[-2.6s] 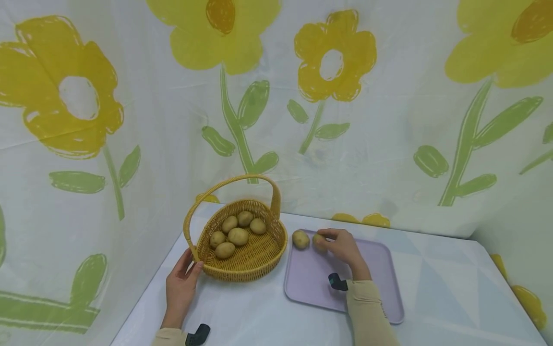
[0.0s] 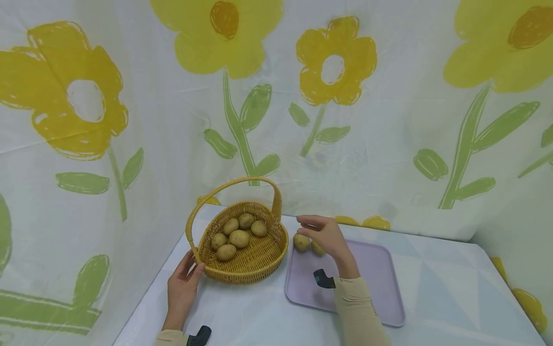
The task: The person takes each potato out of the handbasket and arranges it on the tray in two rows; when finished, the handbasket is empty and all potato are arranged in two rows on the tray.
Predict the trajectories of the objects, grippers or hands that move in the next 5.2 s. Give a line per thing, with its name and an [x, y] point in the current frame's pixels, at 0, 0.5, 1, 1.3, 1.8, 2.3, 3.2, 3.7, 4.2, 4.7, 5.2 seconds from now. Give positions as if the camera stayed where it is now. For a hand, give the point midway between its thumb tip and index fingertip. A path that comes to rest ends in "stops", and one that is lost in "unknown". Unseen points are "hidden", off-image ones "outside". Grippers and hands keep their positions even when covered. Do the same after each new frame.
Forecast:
right hand: [296, 226] [283, 226] [275, 223] [268, 221] [259, 218] [251, 216] [243, 212] [238, 219] [235, 225] [234, 229] [235, 233]

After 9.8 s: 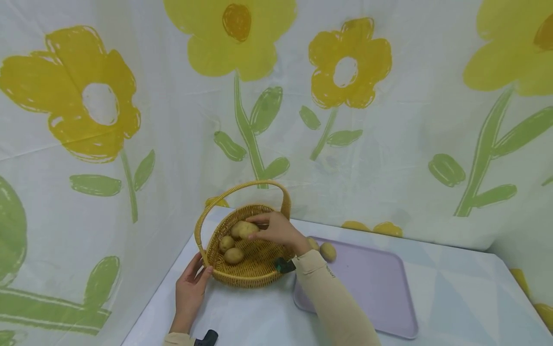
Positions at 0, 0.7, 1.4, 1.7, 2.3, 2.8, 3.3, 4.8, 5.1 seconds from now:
large round potato: [249, 232] [255, 227] [273, 226] [283, 228] [313, 228] [336, 232] [349, 236] [354, 246] [353, 248]
right hand: [244, 230] [252, 225] [269, 225] [280, 225] [311, 227] [334, 231] [348, 236] [353, 245] [352, 248]

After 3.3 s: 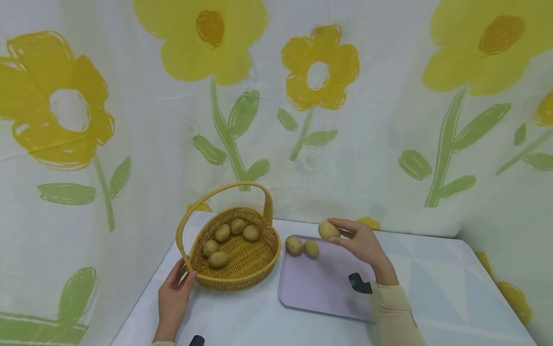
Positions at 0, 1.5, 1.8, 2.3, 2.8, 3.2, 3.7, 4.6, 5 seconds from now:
large round potato: [329, 231] [335, 240] [334, 243] [332, 247] stops
right hand: [328, 231] [334, 240] [333, 243] [331, 246] [330, 249] [330, 250] [330, 249] [333, 241] [325, 234]

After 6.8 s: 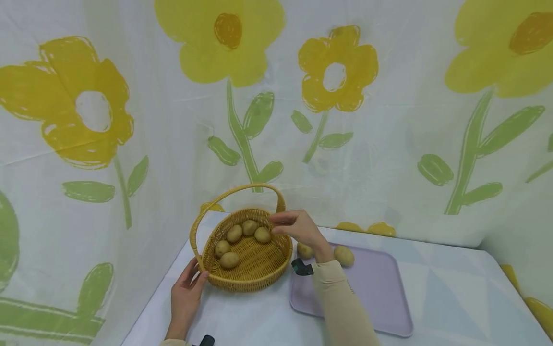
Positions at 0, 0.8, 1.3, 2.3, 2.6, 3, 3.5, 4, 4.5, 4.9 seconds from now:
right hand: [268, 225] [250, 226] [240, 231] [228, 249] [229, 252] [229, 254] [229, 256] [227, 259] stops

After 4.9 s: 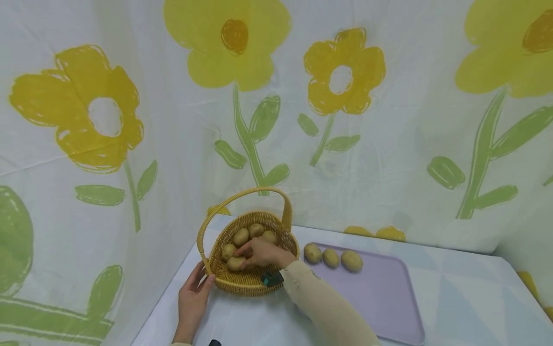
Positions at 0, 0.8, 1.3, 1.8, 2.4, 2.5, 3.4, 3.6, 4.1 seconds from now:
oblong potato: [237, 263] [237, 265] [234, 261] [234, 257] [232, 251] [234, 250] [261, 236] [268, 235] [296, 233]
right hand: [235, 265] [234, 265] [234, 260] [234, 256] [235, 250] [237, 247] [261, 234] [270, 233] [299, 232]

